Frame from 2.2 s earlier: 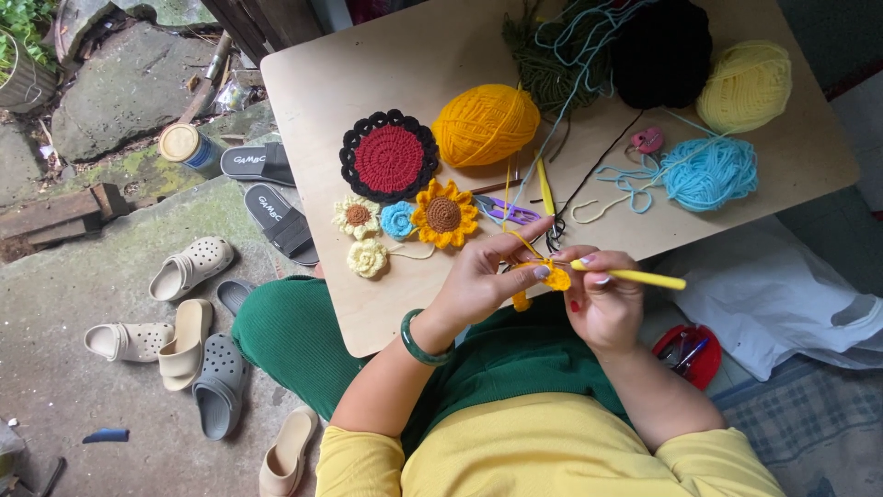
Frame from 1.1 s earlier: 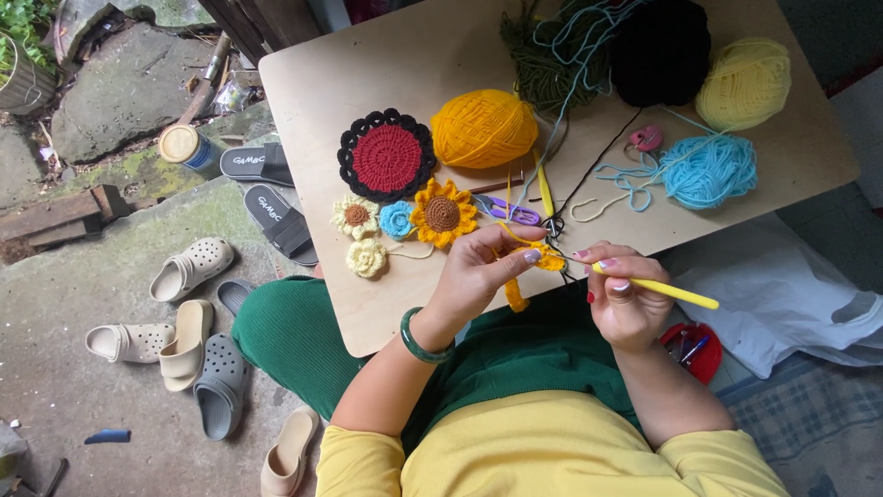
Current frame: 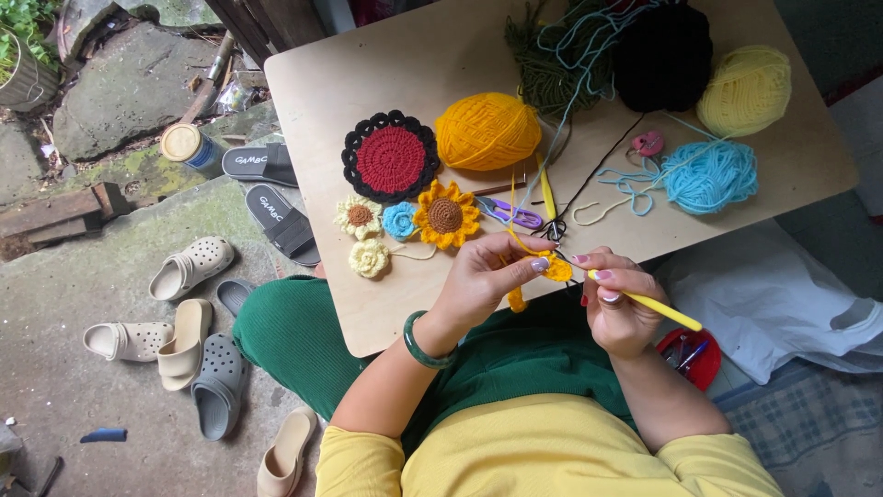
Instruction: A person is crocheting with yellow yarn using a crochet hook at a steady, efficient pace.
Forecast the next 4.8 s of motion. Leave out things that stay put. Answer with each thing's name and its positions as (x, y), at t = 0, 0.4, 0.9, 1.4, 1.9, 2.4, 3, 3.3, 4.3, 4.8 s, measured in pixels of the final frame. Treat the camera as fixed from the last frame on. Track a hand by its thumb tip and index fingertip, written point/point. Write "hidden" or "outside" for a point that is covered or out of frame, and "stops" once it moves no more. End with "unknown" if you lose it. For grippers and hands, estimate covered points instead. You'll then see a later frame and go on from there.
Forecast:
yellow-handled crochet hook: (637, 297) (635, 303) (615, 311) (586, 306) (629, 271) (641, 255) (598, 291) (622, 258) (639, 269) (632, 252)
left hand: (550, 265)/(552, 241) (551, 265)/(553, 243) (559, 277)/(562, 243) (562, 263)/(552, 214) (542, 269)/(542, 213) (543, 274)/(550, 246) (551, 262)/(550, 248) (554, 262)/(558, 243) (541, 265)/(554, 231) (560, 275)/(558, 263)
right hand: (605, 283)/(598, 284) (601, 288)/(594, 289) (586, 293)/(579, 297) (555, 277)/(555, 277) (600, 268)/(596, 261) (620, 257)/(609, 255) (566, 268)/(558, 264) (601, 260)/(587, 250) (607, 270)/(586, 263) (625, 257)/(607, 255)

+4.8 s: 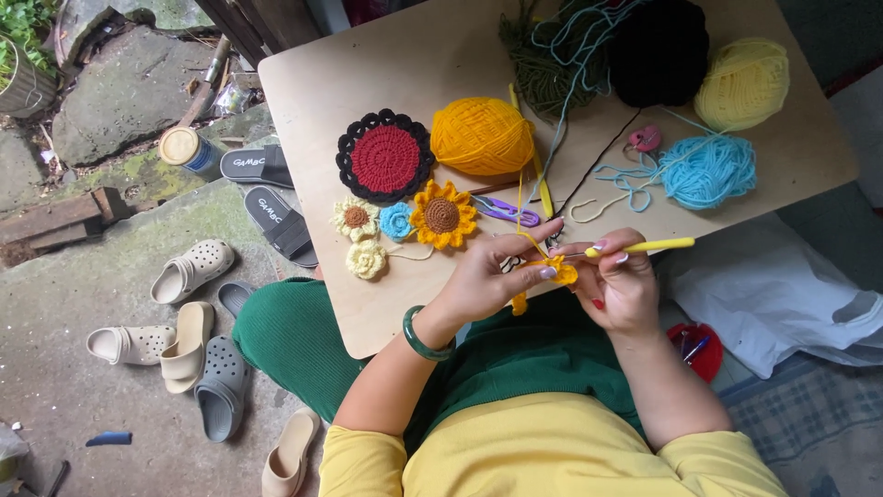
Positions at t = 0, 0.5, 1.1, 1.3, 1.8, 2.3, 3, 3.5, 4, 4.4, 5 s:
yellow-handled crochet hook: (629, 248) (591, 313) (647, 263) (643, 249) (632, 264) (647, 280) (638, 272) (642, 265) (629, 294) (606, 304) (645, 257)
golden-yellow crochet piece in progress: (559, 272) (556, 266) (541, 280) (546, 284) (547, 274) (545, 287) (537, 290) (537, 293) (550, 286) (555, 271) (539, 277)
left hand: (557, 273)/(555, 261) (567, 274)/(562, 220) (545, 277)/(559, 234) (549, 283)/(563, 244) (552, 279)/(557, 241) (550, 286)/(560, 236) (543, 291)/(562, 245) (545, 295)/(564, 251) (554, 288)/(562, 247) (561, 271)/(552, 218) (545, 273)/(549, 227)
right hand: (623, 254)/(605, 252) (560, 284)/(559, 288) (619, 267)/(607, 268) (631, 258)/(613, 257) (616, 265)/(598, 259) (616, 279)/(603, 281) (615, 275)/(603, 273) (622, 274)/(607, 271) (598, 289)/(586, 283) (574, 280)/(569, 280) (622, 261)/(608, 258)

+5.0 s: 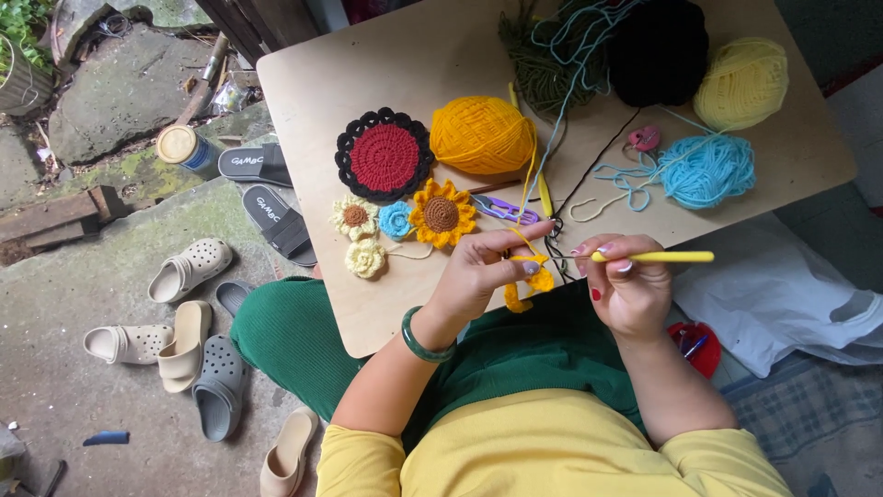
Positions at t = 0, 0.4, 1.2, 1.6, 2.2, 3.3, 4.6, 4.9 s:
yellow-handled crochet hook: (643, 255) (616, 271) (636, 238) (609, 309) (633, 244) (641, 258) (638, 263) (646, 250)
golden-yellow crochet piece in progress: (537, 276) (548, 273) (544, 281) (554, 266) (550, 271) (540, 276) (538, 276) (532, 280)
right hand: (620, 259)/(606, 257) (592, 268)/(577, 262) (615, 251)/(595, 252) (568, 279)/(565, 279) (622, 250)/(604, 250) (616, 265)/(603, 264) (614, 266)/(602, 262) (626, 257)/(609, 256)

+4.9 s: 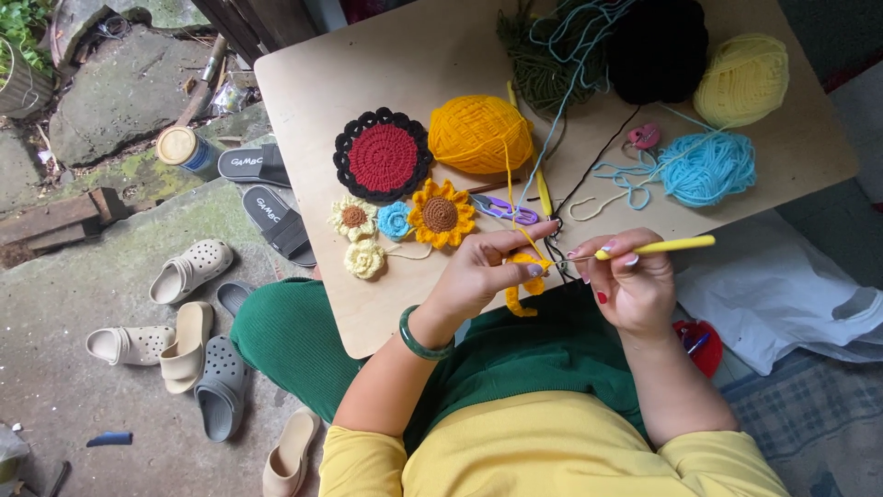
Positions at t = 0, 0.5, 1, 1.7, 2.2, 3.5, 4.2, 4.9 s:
yellow-handled crochet hook: (646, 248) (600, 311) (640, 239) (644, 266) (632, 251) (652, 268) (652, 273) (633, 282)
golden-yellow crochet piece in progress: (531, 279) (554, 257) (545, 285) (543, 270) (551, 272) (536, 270) (528, 272) (538, 271)
left hand: (545, 277)/(551, 231) (553, 261)/(557, 245) (542, 270)/(555, 257) (539, 269)/(550, 221) (554, 268)/(560, 222) (554, 280)/(557, 225) (548, 289)/(561, 242) (562, 283)/(564, 243)
right hand: (626, 255)/(609, 254) (572, 276)/(566, 276) (621, 255)/(603, 257) (615, 269)/(593, 266) (616, 256)/(602, 254) (625, 272)/(613, 274) (619, 271)/(609, 280) (600, 280)/(586, 277)

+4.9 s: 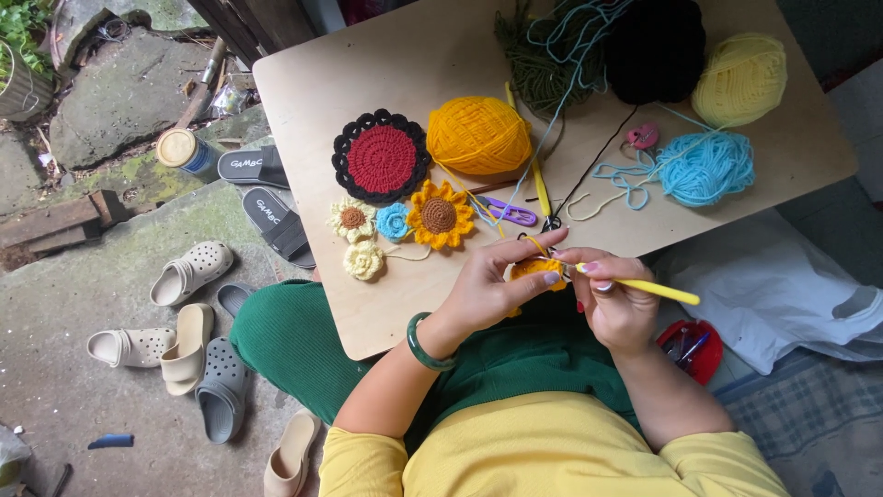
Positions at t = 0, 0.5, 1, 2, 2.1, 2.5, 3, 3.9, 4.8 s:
yellow-handled crochet hook: (632, 282) (637, 270) (645, 251) (637, 238) (644, 241) (603, 307) (637, 236) (625, 259) (639, 263)
golden-yellow crochet piece in progress: (537, 272) (539, 268) (527, 275) (545, 284) (546, 283) (557, 259) (542, 260) (558, 268) (535, 269)
left hand: (561, 283)/(563, 244) (550, 265)/(546, 216) (545, 279)/(552, 253) (544, 267)/(557, 253) (543, 266)/(556, 246) (557, 271)/(562, 222) (533, 265)/(551, 250) (558, 277)/(554, 214) (544, 277)/(544, 213)
right hand: (598, 280)/(584, 277) (607, 268)/(596, 265) (622, 256)/(608, 257) (620, 251)/(603, 252) (617, 255)/(600, 257) (566, 282)/(562, 281) (623, 246)/(602, 247) (603, 264)/(594, 262) (613, 267)/(602, 264)

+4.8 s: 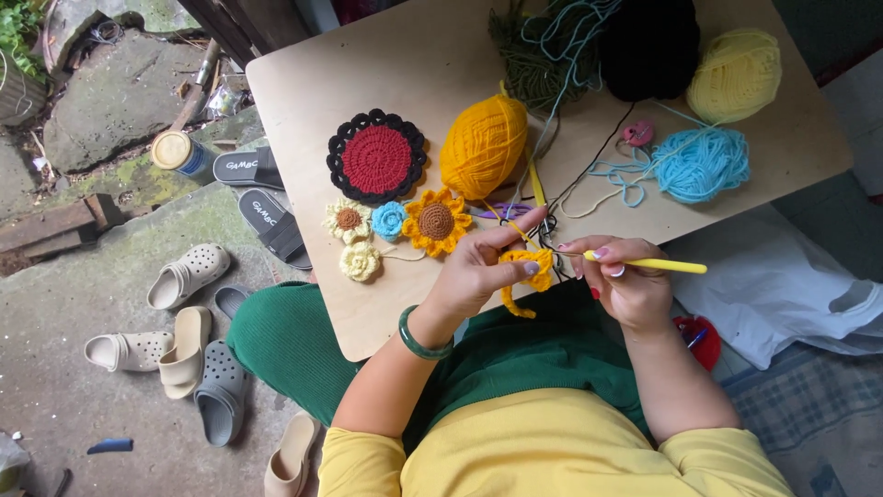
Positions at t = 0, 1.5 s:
yellow-handled crochet hook: (636, 261) (621, 274)
golden-yellow crochet piece in progress: (533, 268) (547, 280)
right hand: (610, 264)/(599, 262) (584, 274)/(582, 273)

